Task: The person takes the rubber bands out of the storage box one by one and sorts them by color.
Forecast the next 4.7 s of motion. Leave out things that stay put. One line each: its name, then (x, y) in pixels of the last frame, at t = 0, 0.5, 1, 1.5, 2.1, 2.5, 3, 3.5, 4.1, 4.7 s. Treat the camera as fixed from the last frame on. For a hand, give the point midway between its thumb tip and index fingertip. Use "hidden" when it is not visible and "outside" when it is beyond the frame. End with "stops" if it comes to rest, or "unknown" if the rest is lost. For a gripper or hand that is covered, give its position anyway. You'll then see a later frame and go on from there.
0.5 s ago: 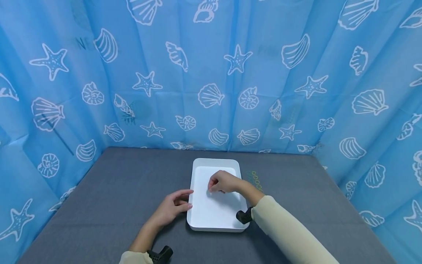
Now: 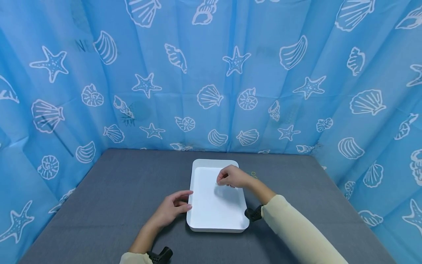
small green rubber band: (218, 186) (230, 182) (235, 182) (221, 183) (219, 185) (223, 182) (229, 181) (225, 202) stops
right hand: (222, 185) (234, 179) (239, 180) (226, 181) (223, 182) (228, 180) (234, 178) (236, 179) (226, 188) (225, 200)

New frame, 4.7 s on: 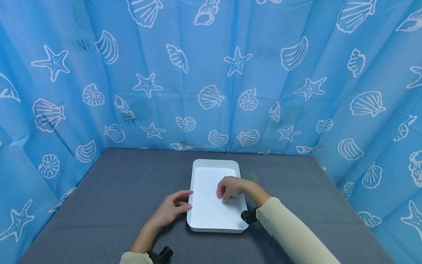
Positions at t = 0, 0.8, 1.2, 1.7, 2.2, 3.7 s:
small green rubber band: (225, 202) (223, 202) (220, 197) (226, 186) (239, 182) (253, 188)
right hand: (225, 200) (227, 202) (226, 197) (231, 185) (244, 181) (258, 187)

